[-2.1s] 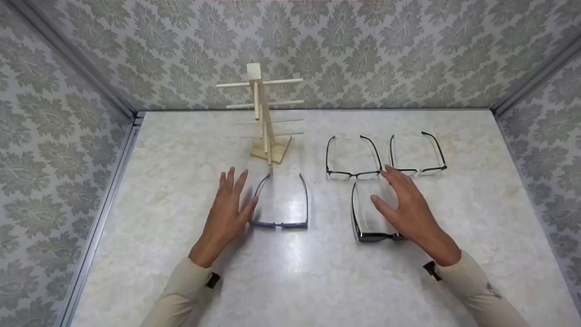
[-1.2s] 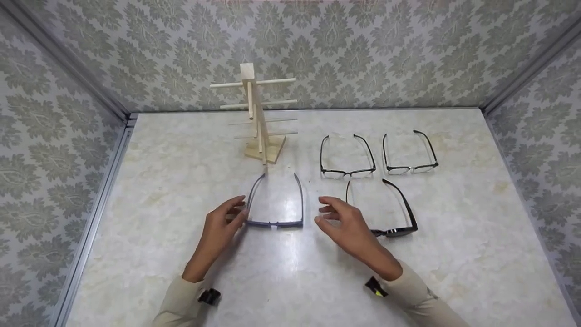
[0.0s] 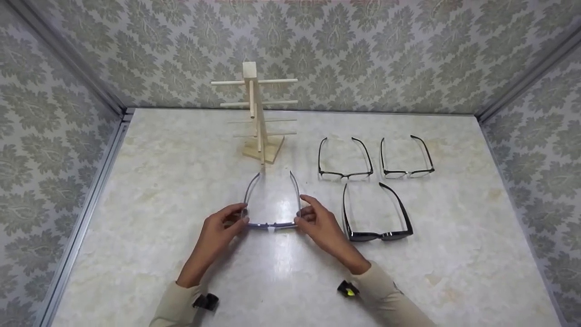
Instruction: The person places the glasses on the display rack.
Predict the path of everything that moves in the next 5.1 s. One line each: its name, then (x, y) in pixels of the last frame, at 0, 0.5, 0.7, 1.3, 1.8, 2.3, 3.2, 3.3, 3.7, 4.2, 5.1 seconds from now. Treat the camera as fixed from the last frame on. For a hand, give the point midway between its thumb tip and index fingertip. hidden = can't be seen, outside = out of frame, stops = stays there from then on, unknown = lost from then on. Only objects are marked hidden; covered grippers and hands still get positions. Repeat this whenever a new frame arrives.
purple-framed sunglasses: (271, 223) (272, 219) (272, 215) (272, 208) (271, 196) (270, 183) (265, 163) (265, 162) (264, 159) stops
left hand: (243, 210) (242, 206) (242, 203) (240, 195) (238, 184) (239, 169) (235, 149) (235, 148) (234, 145) stops
right hand: (292, 206) (295, 201) (295, 198) (294, 190) (292, 179) (291, 166) (285, 150) (285, 148) (284, 146) (283, 146) (288, 144)

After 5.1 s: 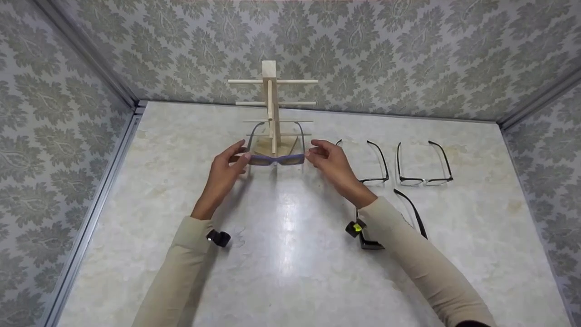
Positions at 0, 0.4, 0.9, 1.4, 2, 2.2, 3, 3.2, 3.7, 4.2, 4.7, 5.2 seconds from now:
black sunglasses: (377, 244) (377, 244) (377, 244) (377, 244) (377, 244) (377, 244) (377, 244) (402, 253) (406, 255) (405, 257) (403, 257) (401, 264)
left hand: (243, 146) (237, 156) (251, 176) (274, 194) (307, 209) (316, 211) (344, 216) (347, 219) (354, 224) stops
right hand: (303, 146) (321, 155) (346, 172) (373, 189) (401, 198) (409, 201) (415, 216) (414, 218) (411, 223) (412, 226) stops

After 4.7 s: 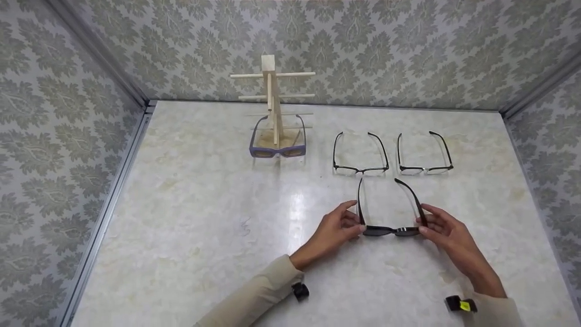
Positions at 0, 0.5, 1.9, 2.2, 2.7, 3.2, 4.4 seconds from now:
black sunglasses: (392, 230) (391, 233) (343, 221) (332, 214) (322, 207) (317, 202) (294, 177)
left hand: (356, 212) (355, 213) (307, 202) (296, 196) (284, 191) (278, 186) (255, 162)
right hand: (413, 213) (412, 217) (368, 206) (358, 199) (348, 190) (344, 184) (322, 160)

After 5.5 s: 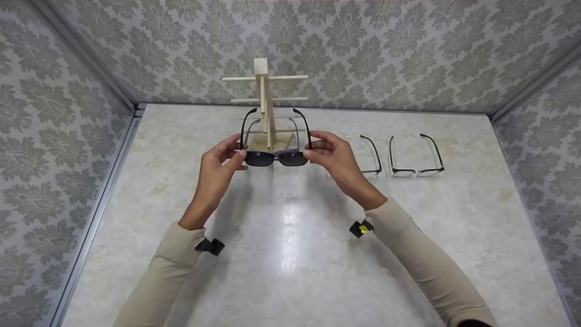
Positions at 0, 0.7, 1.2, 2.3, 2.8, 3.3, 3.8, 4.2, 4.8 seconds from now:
black sunglasses: (276, 157) (273, 148) (270, 142) stops
left hand: (239, 141) (237, 132) (234, 128) (229, 128) (230, 153) (250, 171) (274, 178) (291, 178) (308, 169)
right hand: (302, 142) (298, 132) (294, 127) (302, 127) (328, 136) (354, 148) (372, 162) stops

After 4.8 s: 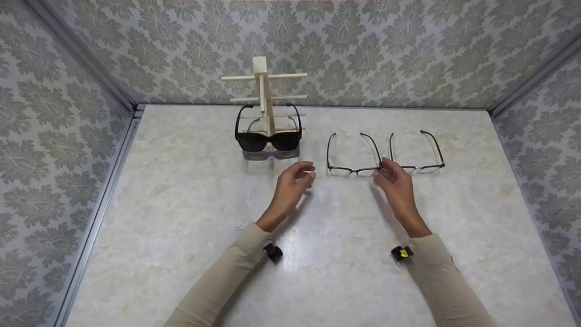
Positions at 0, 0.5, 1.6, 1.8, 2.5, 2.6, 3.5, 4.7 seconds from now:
thin black-framed clear eyeglasses: (354, 170) (353, 168) (360, 172) (361, 174) (358, 184) (355, 185) (348, 188) (343, 175)
left hand: (309, 167) (317, 160) (325, 165) (325, 166) (318, 167) (316, 168) (307, 162) (291, 159)
right hand: (373, 164) (371, 163) (371, 166) (371, 166) (366, 167) (365, 167) (362, 163) (352, 156)

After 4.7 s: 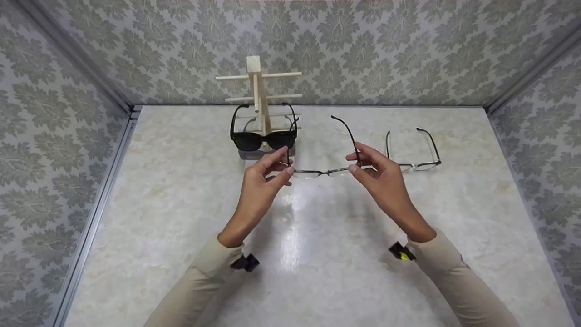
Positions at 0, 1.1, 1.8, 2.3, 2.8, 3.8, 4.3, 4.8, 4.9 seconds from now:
thin black-framed clear eyeglasses: (324, 172) (294, 168) (277, 147) (274, 148) (267, 138) (259, 125) stops
left hand: (286, 158) (251, 154) (237, 133) (234, 133) (227, 123) (221, 107) stops
right hand: (347, 154) (319, 146) (305, 127) (303, 128) (296, 122) (287, 112) stops

